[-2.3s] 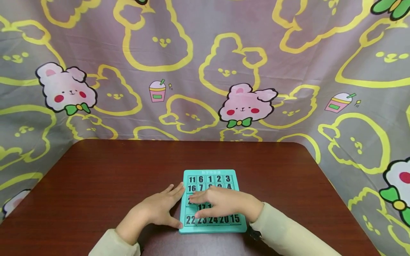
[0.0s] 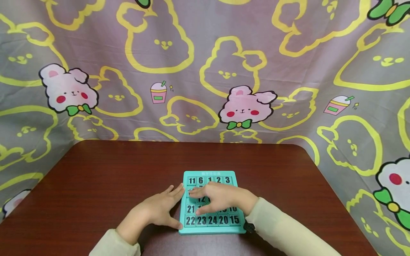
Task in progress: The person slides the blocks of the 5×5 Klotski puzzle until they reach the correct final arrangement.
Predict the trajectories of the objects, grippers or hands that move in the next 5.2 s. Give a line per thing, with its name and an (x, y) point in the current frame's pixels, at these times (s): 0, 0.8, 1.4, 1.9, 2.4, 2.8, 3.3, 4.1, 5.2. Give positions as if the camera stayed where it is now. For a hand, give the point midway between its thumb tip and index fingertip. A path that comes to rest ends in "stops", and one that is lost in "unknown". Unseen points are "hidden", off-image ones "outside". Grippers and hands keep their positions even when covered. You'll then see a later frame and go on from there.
number tile 11: (192, 181) (192, 181) (191, 181) (192, 183) (192, 190) stops
number tile 6: (201, 181) (201, 181) (201, 181) (201, 181) (201, 181) (201, 181) (200, 181) (198, 181) (192, 181)
right hand: (191, 205) (193, 208) (191, 192) (189, 194) (189, 203) (191, 201) (200, 191) (196, 191) (199, 187)

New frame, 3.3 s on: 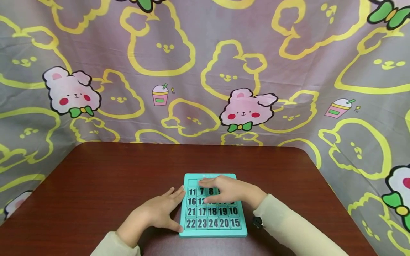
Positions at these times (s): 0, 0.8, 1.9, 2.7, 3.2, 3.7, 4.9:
number tile 6: (201, 183) (199, 183) (193, 183) stops
number tile 1: hidden hidden hidden (210, 183) (203, 183) stops
right hand: (200, 193) (197, 193) (200, 189) (208, 192) (201, 194) (209, 187) (213, 191)

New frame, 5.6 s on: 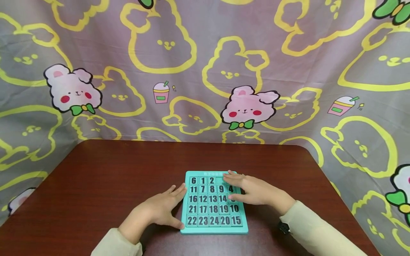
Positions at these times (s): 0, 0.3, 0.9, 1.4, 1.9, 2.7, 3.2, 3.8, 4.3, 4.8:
number tile 3: (229, 180) (230, 181) (226, 180) (221, 181) stops
number tile 4: (231, 189) (231, 189) (231, 189) (231, 189) (231, 189) (230, 185) (230, 180) stops
right hand: (225, 189) (235, 193) (231, 196) (227, 196) (235, 203) (233, 200) (231, 195) (236, 204) (235, 213) unknown

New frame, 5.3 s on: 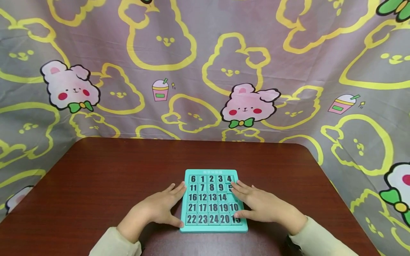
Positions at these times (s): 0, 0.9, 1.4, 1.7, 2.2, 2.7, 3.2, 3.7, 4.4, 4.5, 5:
number tile 10: (234, 207) (235, 207) (234, 205) (234, 200) (233, 197) stops
number tile 15: (236, 219) (236, 219) (236, 219) (236, 219) (236, 219) (236, 219) (236, 219) (235, 213) (234, 206) stops
right hand: (232, 203) (236, 224) (235, 223) (233, 219) (233, 214) (237, 230) (236, 237) (235, 232) (234, 227) (233, 230) (224, 238)

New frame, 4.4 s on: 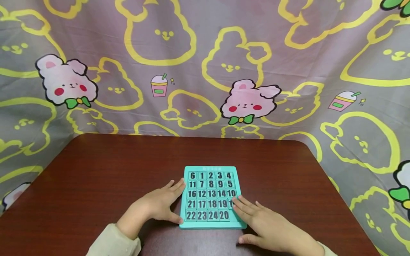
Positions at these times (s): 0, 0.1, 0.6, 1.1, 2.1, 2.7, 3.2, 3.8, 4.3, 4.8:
number tile 24: (213, 215) (213, 215) (213, 215) (213, 215) (213, 215) (218, 215) (223, 216) hidden hidden hidden
number tile 23: (202, 215) (202, 215) (202, 215) (202, 215) (202, 215) (202, 215) (202, 215) (201, 215) (202, 215) (212, 215)
right hand: (233, 224) (232, 226) (224, 235) (230, 236) (216, 234) (220, 236) (225, 234) (205, 232) (203, 232) (214, 233)

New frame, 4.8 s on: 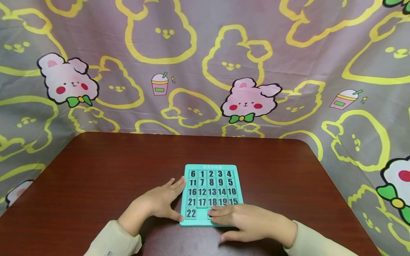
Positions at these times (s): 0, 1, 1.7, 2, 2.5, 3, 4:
number tile 21: (192, 202) (192, 202) (192, 202) (192, 202) (192, 202) (192, 202) (192, 213)
number tile 22: (191, 213) (191, 213) (200, 213) stops
right hand: (214, 231) (193, 229) (204, 231) (206, 231) (198, 215) (195, 216) (196, 230)

